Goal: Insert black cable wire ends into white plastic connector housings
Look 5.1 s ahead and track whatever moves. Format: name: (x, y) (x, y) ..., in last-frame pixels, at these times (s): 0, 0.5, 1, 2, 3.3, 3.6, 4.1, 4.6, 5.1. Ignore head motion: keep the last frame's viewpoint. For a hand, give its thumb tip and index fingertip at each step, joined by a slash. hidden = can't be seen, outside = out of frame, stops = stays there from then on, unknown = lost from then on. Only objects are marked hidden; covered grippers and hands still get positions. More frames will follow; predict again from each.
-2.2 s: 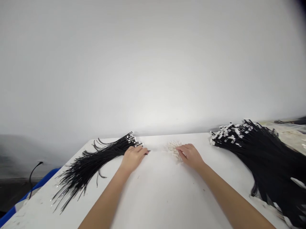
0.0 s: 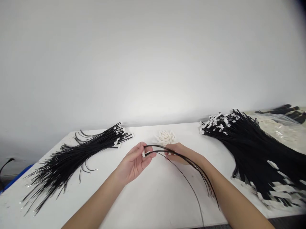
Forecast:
black multi-wire cable: (184, 158) (161, 191) (155, 199) (151, 196) (146, 197) (147, 196) (146, 191) (145, 188) (146, 189)
white plastic connector housing: hidden hidden (157, 158) (150, 152) (153, 157) (153, 158) (153, 156) stops
left hand: (144, 148)/(145, 147) (144, 155)/(149, 151) (156, 156)/(159, 159) (150, 150)/(148, 153) (153, 152)/(152, 156) (153, 152)/(152, 155) (153, 151)/(152, 156) (152, 151)/(153, 154) (153, 152)/(154, 154)
right hand: (168, 157)/(167, 156) (162, 158)/(161, 154) (154, 164)/(154, 158) (170, 215)/(162, 212) (156, 167)/(150, 169) (157, 163)/(155, 163) (192, 127)/(189, 126) (164, 149)/(162, 153) (162, 151)/(162, 155)

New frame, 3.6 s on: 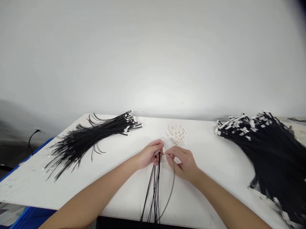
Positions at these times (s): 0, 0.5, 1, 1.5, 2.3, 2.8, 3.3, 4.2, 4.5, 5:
black multi-wire cable: (156, 187) (154, 182) (154, 180) (155, 180) (156, 180) (156, 180) (157, 180) (158, 177) stops
right hand: (169, 157)/(166, 157) (211, 124)/(207, 124) (177, 144)/(174, 147) (175, 146)/(173, 149) (176, 148)/(173, 146) (174, 148)/(172, 149) (166, 160)/(165, 162) (184, 138)/(185, 137) (214, 123)/(213, 127) (184, 140)/(183, 139)

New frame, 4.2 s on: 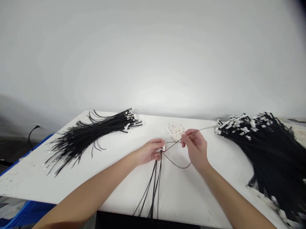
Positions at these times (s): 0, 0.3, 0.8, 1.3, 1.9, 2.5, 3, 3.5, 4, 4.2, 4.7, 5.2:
black multi-wire cable: (158, 174) (158, 173) (158, 173) (158, 173) (159, 173) (159, 173) (158, 173) (157, 172) (157, 172) (158, 172) (161, 164) (161, 163)
right hand: (184, 136)/(185, 135) (215, 122)/(214, 126) (185, 138)/(183, 137) (177, 143)/(177, 146) (177, 145)/(177, 146) (176, 145)/(175, 146) (172, 155)/(171, 159) (167, 156)/(167, 161) (169, 155)/(167, 160) (168, 153)/(166, 155) (198, 123)/(195, 130) (190, 131)/(184, 128)

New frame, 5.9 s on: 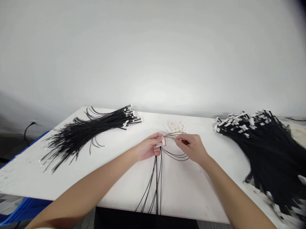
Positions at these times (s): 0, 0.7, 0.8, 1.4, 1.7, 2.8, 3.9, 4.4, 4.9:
black multi-wire cable: (161, 160) (160, 160) (161, 160) (161, 161) (161, 161) (159, 162) (167, 159) stops
left hand: (164, 138)/(164, 139) (163, 138)/(164, 140) (163, 138)/(163, 140) (165, 142)/(164, 144) (166, 144)/(165, 145) (165, 140)/(165, 143) stops
right hand: (179, 142)/(178, 146) (180, 141)/(179, 145) (180, 141)/(178, 145) (174, 144)/(173, 144) (173, 144)/(172, 146) (165, 154)/(163, 157) (222, 119)/(202, 122) (213, 120)/(204, 125) (179, 146)/(182, 152)

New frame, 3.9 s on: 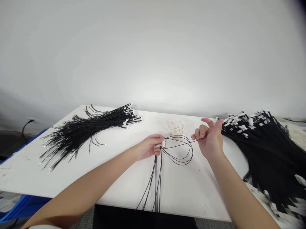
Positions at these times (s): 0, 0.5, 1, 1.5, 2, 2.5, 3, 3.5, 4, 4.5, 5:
right hand: (222, 118)/(203, 121) (213, 120)/(205, 125) (179, 145)/(182, 151) (180, 145)/(182, 151) (176, 141)/(180, 149) (174, 142)/(175, 149) (176, 142)/(175, 138) (165, 154)/(168, 158) (166, 152)/(167, 155) (168, 151)/(167, 152) (191, 127)/(188, 132)

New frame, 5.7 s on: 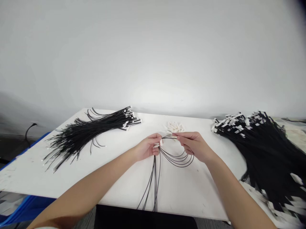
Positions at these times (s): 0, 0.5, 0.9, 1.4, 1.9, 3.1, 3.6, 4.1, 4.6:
black multi-wire cable: (169, 158) (170, 160) (170, 160) (170, 160) (169, 160) (167, 160) (161, 157) (169, 158) (170, 158)
right hand: (178, 138)/(173, 136) (174, 141)/(174, 145) (175, 142)/(174, 145) (174, 142)/(174, 146) (174, 142)/(174, 145) (172, 143)/(170, 143) (162, 163)/(164, 164) (203, 122)/(198, 124) (184, 133)/(182, 134)

